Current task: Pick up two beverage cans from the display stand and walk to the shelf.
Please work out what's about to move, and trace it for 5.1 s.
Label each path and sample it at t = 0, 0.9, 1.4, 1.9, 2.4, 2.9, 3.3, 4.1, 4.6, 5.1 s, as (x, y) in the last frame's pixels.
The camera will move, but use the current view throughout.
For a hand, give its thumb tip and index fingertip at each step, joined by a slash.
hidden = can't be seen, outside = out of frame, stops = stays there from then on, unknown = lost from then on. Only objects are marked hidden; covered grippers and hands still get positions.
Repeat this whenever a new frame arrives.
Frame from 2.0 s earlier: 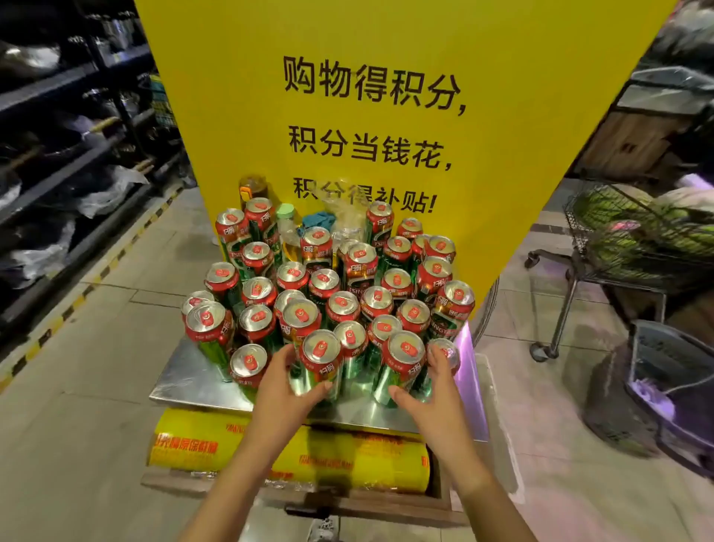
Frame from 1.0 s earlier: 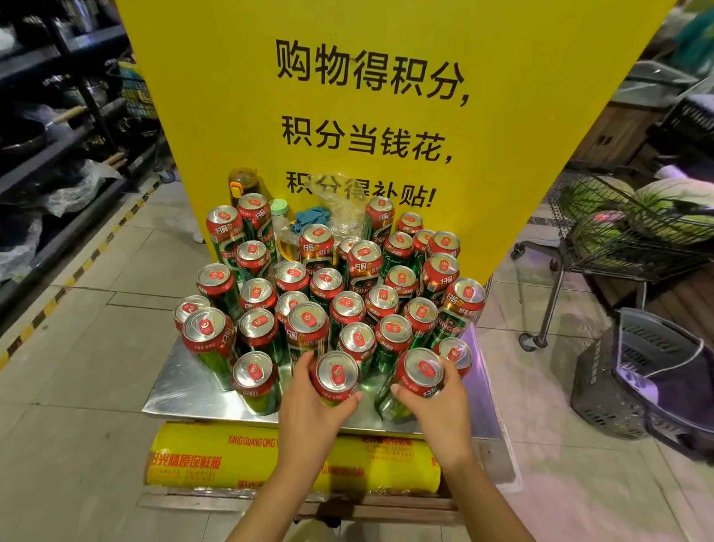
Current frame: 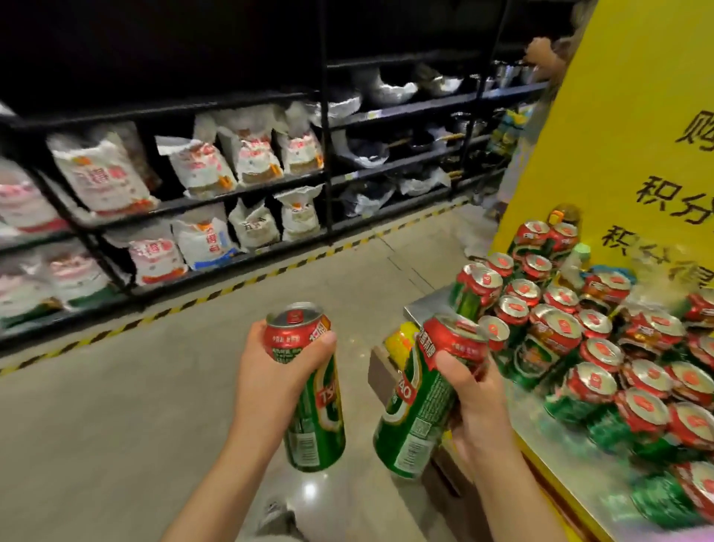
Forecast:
tall green and red beer can: (307, 388) outside (3, 134) outside (4, 87) (16, 74) (19, 74) (18, 79) (20, 84) (26, 92)
tall green and red beer can: (430, 396) (88, 198) (92, 127) (67, 101) (60, 81) (50, 62) (49, 68) (47, 72) (47, 73) (56, 82)
left hand: (345, 337)/(303, 313) outside outside outside (8, 69)/outside (18, 54)/(5, 59) (24, 57)/(5, 60) (28, 70)/(3, 65) (36, 86)/(5, 81) (41, 100)/(23, 97)
right hand: (440, 378)/(433, 331) (74, 179)/(101, 171) (77, 115)/(92, 109) (55, 92)/(69, 89) (51, 74)/(65, 72) (38, 56)/(50, 55) (36, 64)/(50, 62) (37, 74)/(46, 60) (41, 76)/(62, 68) (55, 101)/(57, 89)

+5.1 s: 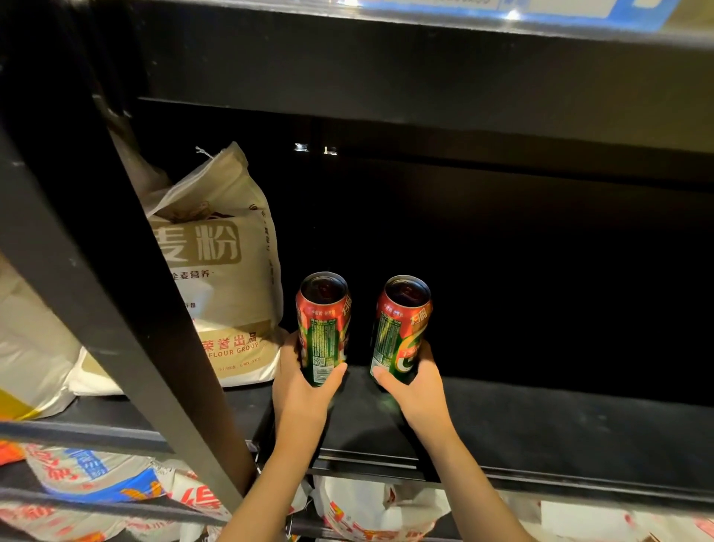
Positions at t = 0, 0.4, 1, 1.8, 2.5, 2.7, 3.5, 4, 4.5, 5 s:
tall green and red beer can: (399, 330) (399, 331) (398, 331) (397, 332) (395, 331) (393, 330) (383, 330) (382, 328) stops

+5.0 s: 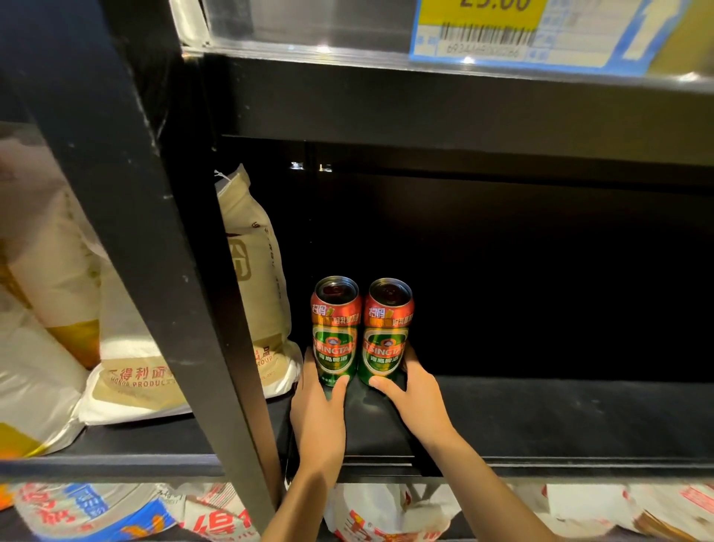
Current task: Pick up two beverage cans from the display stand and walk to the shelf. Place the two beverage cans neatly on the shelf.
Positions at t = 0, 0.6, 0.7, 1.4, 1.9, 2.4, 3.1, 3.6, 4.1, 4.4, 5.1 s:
left hand: (343, 373)/(329, 357) (346, 376)/(309, 349) (348, 388)/(309, 356) unknown
right hand: (369, 376)/(386, 348) (368, 376)/(392, 346) (377, 388)/(402, 350) unknown

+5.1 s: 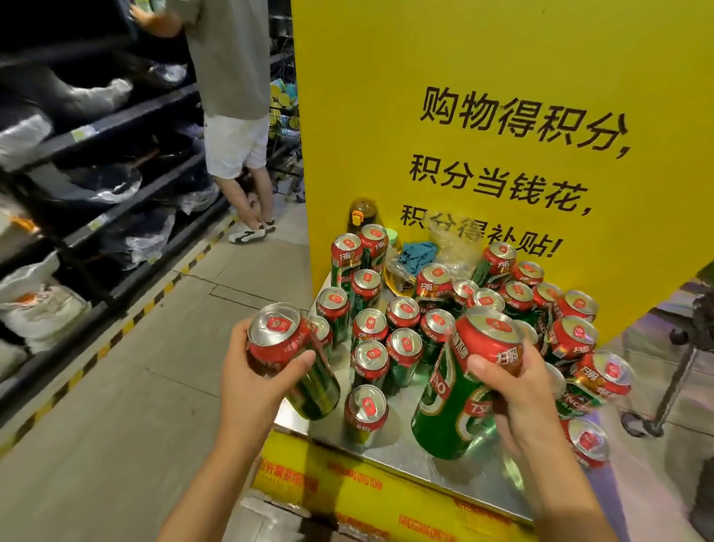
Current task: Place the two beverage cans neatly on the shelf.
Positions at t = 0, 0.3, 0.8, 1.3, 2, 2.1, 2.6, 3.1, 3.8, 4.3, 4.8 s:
tall green and red beer can: (295, 362) (211, 447) outside hidden outside outside hidden hidden outside outside outside
tall green and red beer can: (466, 383) (384, 399) (69, 519) outside outside outside outside outside outside outside outside
left hand: (322, 361)/(284, 321) (233, 442)/(180, 394) outside unknown
right hand: (472, 385)/(475, 320) (399, 421)/(379, 331) outside/(13, 442) outside outside outside unknown

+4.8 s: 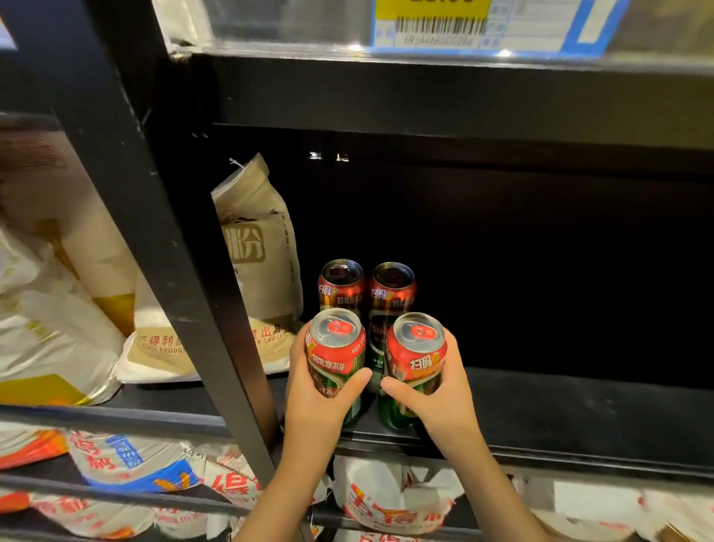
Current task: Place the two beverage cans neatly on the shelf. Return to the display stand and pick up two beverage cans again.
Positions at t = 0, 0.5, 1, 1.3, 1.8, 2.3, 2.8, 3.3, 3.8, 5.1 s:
tall green and red beer can: (337, 364) (334, 365) (331, 365) (329, 367) (330, 369) (338, 371) (338, 369) (332, 360) (333, 351) (347, 370)
tall green and red beer can: (411, 369) (409, 368) (408, 368) (408, 372) (405, 372) (398, 373) (397, 371) (391, 361) (390, 352) (398, 371)
left hand: (370, 374)/(325, 321) (358, 402)/(328, 360) (363, 401)/(320, 358) (351, 400)/(319, 358) (353, 397)/(328, 363) (364, 403)/(331, 363) (358, 411)/(330, 367) (355, 398)/(319, 362) (354, 388)/(323, 364) outside
right hand: (377, 389)/(413, 328) (382, 418)/(409, 366) (374, 414)/(404, 372) (387, 412)/(414, 364) (379, 414)/(410, 366) (375, 418)/(399, 372) (376, 421)/(401, 370) (371, 413)/(399, 368) (371, 403)/(397, 366) outside

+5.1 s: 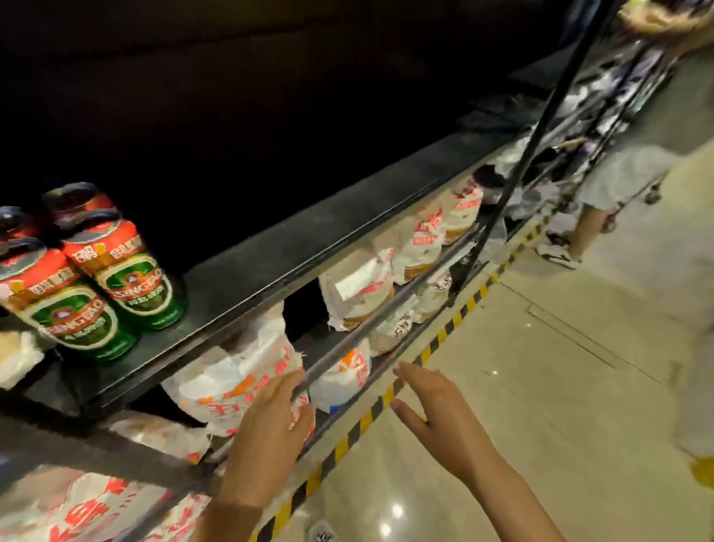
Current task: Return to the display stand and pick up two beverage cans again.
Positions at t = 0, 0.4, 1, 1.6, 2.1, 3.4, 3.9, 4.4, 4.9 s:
left hand: (314, 396)/(306, 360) outside outside outside outside outside outside outside outside
right hand: (389, 397)/(388, 362) outside outside outside outside outside outside unknown

